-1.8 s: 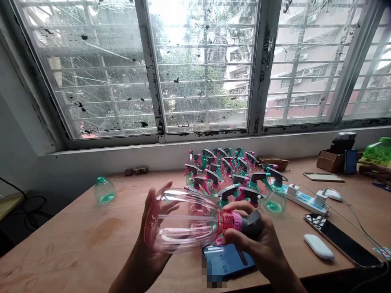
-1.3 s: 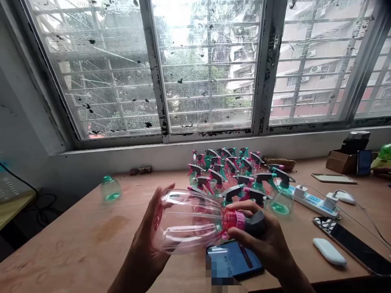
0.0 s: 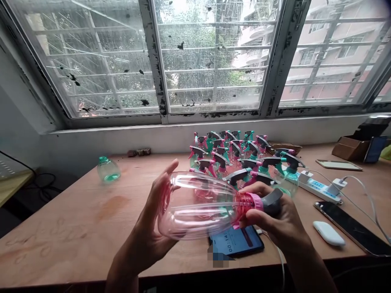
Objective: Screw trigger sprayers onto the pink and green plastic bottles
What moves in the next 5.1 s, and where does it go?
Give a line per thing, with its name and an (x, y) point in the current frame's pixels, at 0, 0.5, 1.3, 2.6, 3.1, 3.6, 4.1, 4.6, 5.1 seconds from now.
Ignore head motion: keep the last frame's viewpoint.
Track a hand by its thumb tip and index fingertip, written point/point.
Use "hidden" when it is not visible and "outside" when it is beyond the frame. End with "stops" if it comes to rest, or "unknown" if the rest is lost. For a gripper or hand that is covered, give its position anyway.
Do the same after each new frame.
pink and gray trigger sprayer: (268, 203) (261, 204) (257, 205) (261, 206) (262, 206) (263, 205) (264, 204) stops
left hand: (192, 224)/(167, 174) (192, 223)/(160, 172) (198, 242)/(166, 169) (201, 245)/(172, 166) (199, 231)/(170, 167) (195, 228)/(168, 169) (189, 220)/(163, 176) (190, 217)/(161, 172) (194, 225)/(165, 171)
right hand: (239, 213)/(237, 200) (234, 212)/(234, 200) (228, 214)/(232, 199) (230, 212)/(234, 198) (228, 215)/(233, 200) (231, 212)/(233, 200) (237, 209)/(235, 199) stops

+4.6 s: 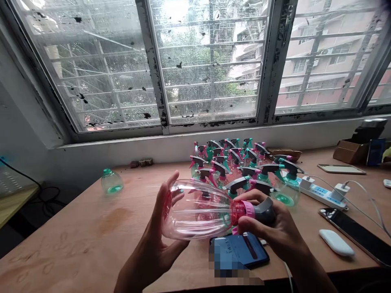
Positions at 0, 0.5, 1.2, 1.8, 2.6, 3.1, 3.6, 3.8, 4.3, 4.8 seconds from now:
left hand: (192, 228)/(163, 184) (195, 236)/(167, 184) (197, 249)/(171, 183) (190, 228)/(166, 185) (194, 237)/(169, 186) (190, 229)/(165, 181) (188, 233)/(163, 185) (195, 259)/(169, 181) (188, 261)/(166, 184) (192, 256)/(173, 185)

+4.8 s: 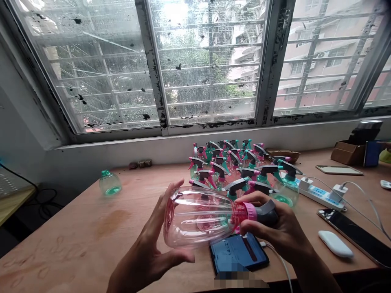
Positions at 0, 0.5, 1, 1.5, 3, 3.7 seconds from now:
left hand: (191, 259)/(173, 187) (188, 245)/(171, 191) (185, 241)/(169, 193) (185, 241)/(164, 191) (186, 256)/(168, 184) (191, 248)/(175, 187)

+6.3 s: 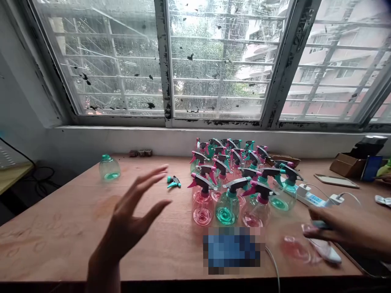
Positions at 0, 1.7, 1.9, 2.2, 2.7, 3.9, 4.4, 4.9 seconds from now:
clear pink plastic bottle: (299, 240) (284, 206) stops
pink and gray trigger sprayer: (319, 224) (296, 189) stops
clear green plastic bottle: (109, 169) (116, 166) (117, 168) (123, 176) (143, 205) (162, 258) (184, 246) (194, 232)
green and gray trigger sprayer: (173, 181) (143, 216) (144, 212) (189, 268) hidden (256, 252) (282, 276) (281, 240)
left hand: (169, 197)/(170, 177) (123, 169)/(114, 161) unknown
right hand: (297, 212)/(318, 228) (137, 213)/(143, 196) (134, 226)/(143, 205) outside/(177, 256) unknown

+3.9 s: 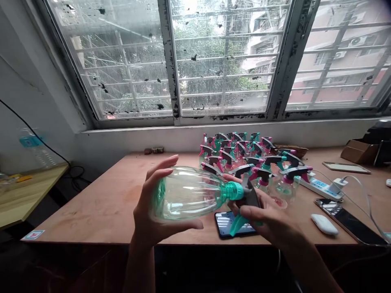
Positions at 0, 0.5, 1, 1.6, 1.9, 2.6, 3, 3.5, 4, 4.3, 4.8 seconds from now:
clear green plastic bottle: (188, 195) (200, 196) (206, 190) (215, 183) (211, 186) (209, 185) (212, 180) (215, 182) stops
green and gray trigger sprayer: (246, 199) (257, 203) (261, 191) (268, 183) (265, 189) (258, 187) (261, 182) (262, 181) (259, 181) (256, 179) (257, 178)
left hand: (207, 228)/(177, 168) (209, 228)/(189, 180) (195, 199)/(185, 174) (202, 196)/(189, 161) (211, 210)/(189, 164) (204, 207)/(182, 161) (205, 202)/(182, 159) (209, 212)/(187, 161) (209, 207)/(192, 159) (205, 199)/(189, 159) (210, 208)/(188, 161)
right hand: (237, 208)/(224, 182) (239, 205)/(240, 196) (237, 193)/(236, 185) (240, 196)/(242, 188) (237, 198)/(240, 189) (233, 198)/(237, 189) (240, 191)/(240, 186) (239, 191)/(242, 184) (239, 187)/(240, 185) (240, 184)/(241, 185) (240, 181)/(241, 184)

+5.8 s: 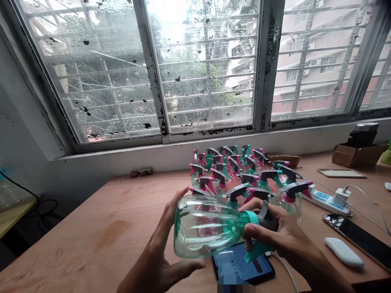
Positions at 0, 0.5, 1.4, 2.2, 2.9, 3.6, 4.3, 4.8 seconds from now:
left hand: (198, 257)/(180, 197) (193, 245)/(177, 196) (195, 253)/(179, 195) (196, 265)/(177, 196) (194, 262)/(169, 197) (192, 255)/(175, 199) (193, 256)/(173, 199) (194, 265)/(174, 197)

